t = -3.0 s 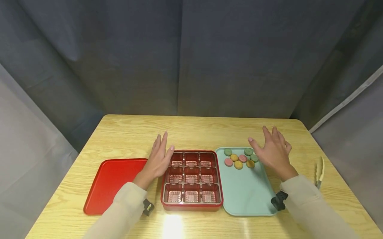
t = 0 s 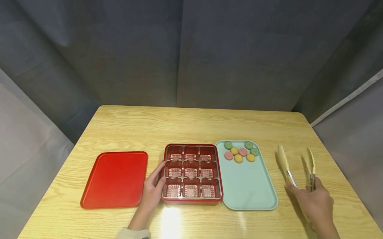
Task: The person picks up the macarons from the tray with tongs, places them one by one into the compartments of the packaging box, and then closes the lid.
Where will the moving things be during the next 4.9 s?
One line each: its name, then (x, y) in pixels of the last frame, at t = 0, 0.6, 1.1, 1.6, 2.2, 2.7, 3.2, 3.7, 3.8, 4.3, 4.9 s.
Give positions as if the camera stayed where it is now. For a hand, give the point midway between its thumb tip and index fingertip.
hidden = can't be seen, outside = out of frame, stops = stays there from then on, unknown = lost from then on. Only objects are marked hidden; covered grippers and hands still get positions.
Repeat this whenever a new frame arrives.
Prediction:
cream-tipped metal tongs: (300, 177) (275, 179) (269, 179) (267, 177) (268, 179) (253, 177) (233, 173) (229, 173) (229, 173) (235, 173) (250, 174)
yellow macaron: (251, 157) (251, 157) (251, 157) (251, 157) (252, 156) (234, 152) (214, 151) (210, 154) (209, 157) stops
right hand: (300, 178) (283, 180) (274, 182) (273, 180) (275, 181) (262, 181) (242, 176) (239, 176) (239, 176) (244, 176) (258, 178)

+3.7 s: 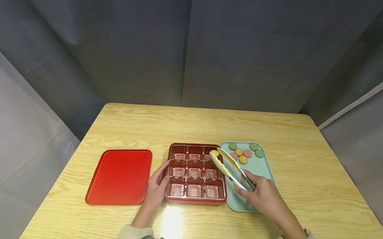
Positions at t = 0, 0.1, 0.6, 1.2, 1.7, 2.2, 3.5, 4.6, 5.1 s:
cream-tipped metal tongs: (235, 174) (235, 174) (241, 174) (256, 176) (261, 181) (260, 180) (237, 168) (219, 170) (225, 169)
yellow macaron: (243, 160) (243, 160) (243, 160) (243, 160) (243, 160) (243, 160) (218, 147) (197, 157) (196, 157)
right hand: (243, 177) (243, 178) (248, 177) (263, 180) (270, 185) (269, 186) (245, 172) (228, 174) (233, 173)

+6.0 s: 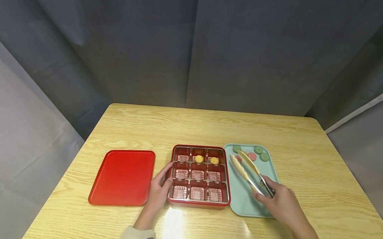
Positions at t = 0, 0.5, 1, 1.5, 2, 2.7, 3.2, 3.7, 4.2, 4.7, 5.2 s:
cream-tipped metal tongs: (253, 177) (263, 182) (264, 182) (262, 180) (260, 177) (260, 175) (248, 169) (225, 167) (208, 169) (208, 170) (213, 168)
yellow macaron: (242, 155) (242, 155) (242, 155) (242, 155) (242, 155) (241, 152) (227, 146) (203, 146) (187, 151) (182, 159) (182, 159)
right hand: (261, 182) (270, 187) (271, 185) (268, 183) (267, 180) (266, 177) (254, 173) (233, 171) (218, 173) (218, 174) (222, 172)

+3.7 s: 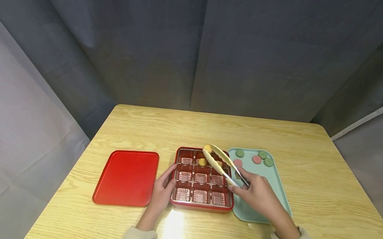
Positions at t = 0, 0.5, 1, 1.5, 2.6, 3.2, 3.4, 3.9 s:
cream-tipped metal tongs: (228, 171) (212, 172) (211, 173) (217, 171) (252, 170) (259, 174) stops
yellow macaron: (207, 149) (191, 153) (185, 161) stops
right hand: (237, 175) (222, 176) (221, 177) (226, 175) (258, 173) (266, 177) stops

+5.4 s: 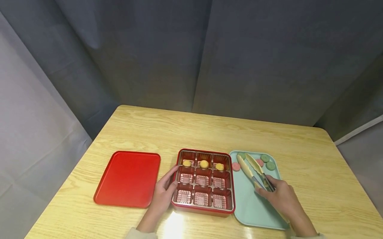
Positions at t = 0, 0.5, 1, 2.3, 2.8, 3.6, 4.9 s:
cream-tipped metal tongs: (259, 177) (260, 180) (261, 188) (255, 202) (274, 198) (286, 190) (285, 187)
green macaron: (241, 156) (242, 157) (240, 161) (218, 181) stops
right hand: (265, 180) (266, 183) (268, 193) (263, 207) (280, 202) (292, 192) (291, 189)

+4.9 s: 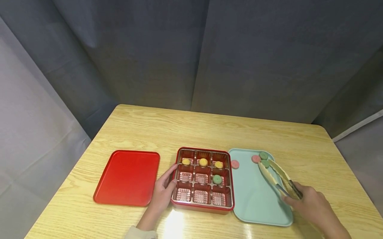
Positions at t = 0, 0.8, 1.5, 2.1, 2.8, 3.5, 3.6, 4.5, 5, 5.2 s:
cream-tipped metal tongs: (283, 184) (276, 182) (246, 185) (231, 190) (233, 188) (261, 179) (264, 179) (280, 179) (280, 176) (278, 176)
green macaron: (264, 164) (256, 162) (222, 164) (206, 172) (201, 179) stops
right hand: (289, 186) (283, 185) (255, 190) (240, 194) (242, 192) (267, 184) (271, 184) (288, 181) (287, 178) (285, 178)

